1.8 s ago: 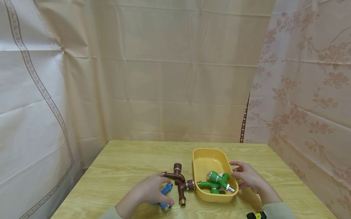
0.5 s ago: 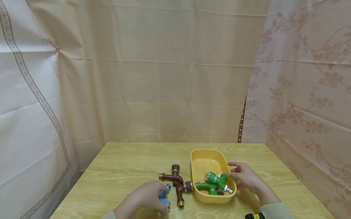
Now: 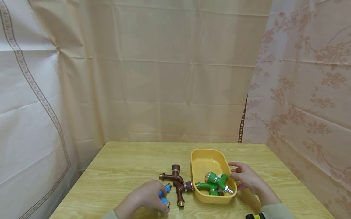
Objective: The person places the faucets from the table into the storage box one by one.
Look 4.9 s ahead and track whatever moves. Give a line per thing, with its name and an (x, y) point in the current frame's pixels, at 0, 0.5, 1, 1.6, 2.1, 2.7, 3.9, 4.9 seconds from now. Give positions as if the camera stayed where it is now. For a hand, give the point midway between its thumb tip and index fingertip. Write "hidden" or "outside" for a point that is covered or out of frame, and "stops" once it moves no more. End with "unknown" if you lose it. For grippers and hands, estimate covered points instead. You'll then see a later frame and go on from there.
blue faucet: (163, 195) (163, 195) (162, 192) (160, 183) (156, 174) (157, 174) (173, 168) (190, 163)
left hand: (168, 206) (167, 205) (167, 202) (165, 193) (162, 183) (164, 183) (179, 177) (196, 172)

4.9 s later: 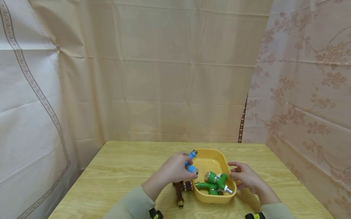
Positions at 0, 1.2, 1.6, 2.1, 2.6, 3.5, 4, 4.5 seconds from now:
blue faucet: (189, 163) (204, 156) (207, 157) (209, 159) (212, 161) (208, 166) stops
left hand: (196, 171) (208, 165) (211, 165) (213, 167) (216, 168) (216, 163) (211, 157) (203, 154)

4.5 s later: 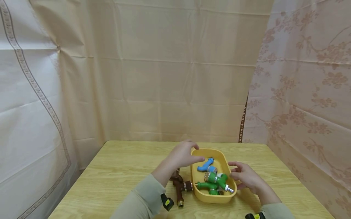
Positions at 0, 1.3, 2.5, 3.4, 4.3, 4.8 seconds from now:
left hand: (203, 154) (185, 153) (177, 164) (176, 170) stops

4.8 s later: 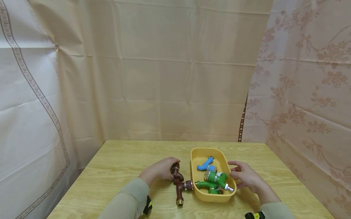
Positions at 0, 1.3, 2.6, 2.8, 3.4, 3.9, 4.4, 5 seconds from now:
brown faucet: (175, 173) (175, 171) (180, 159) (180, 158) (183, 157) (188, 157) (193, 154) (201, 154)
left hand: (177, 169) (176, 167) (182, 155) (182, 154) (185, 153) (191, 153) (195, 150) (203, 150)

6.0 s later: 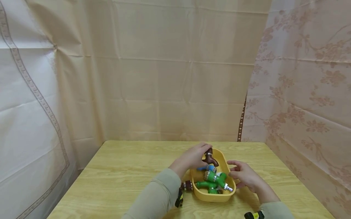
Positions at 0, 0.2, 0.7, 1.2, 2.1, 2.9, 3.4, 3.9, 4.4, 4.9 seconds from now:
left hand: (211, 156) (211, 157) (212, 157) (211, 158) (207, 154) (198, 153) (193, 157) (190, 165) (188, 173) (186, 180)

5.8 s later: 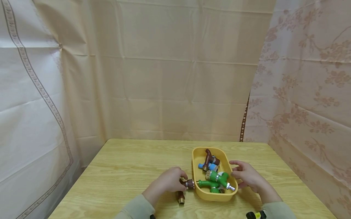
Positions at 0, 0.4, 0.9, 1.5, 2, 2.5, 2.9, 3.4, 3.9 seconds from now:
brown faucet: (182, 187) (182, 186) (182, 187) (182, 186) (181, 182) (180, 177) (178, 172) (178, 169) (183, 166)
left hand: (187, 185) (186, 186) (185, 188) (185, 187) (185, 184) (182, 177) (181, 172) (182, 169) (186, 166)

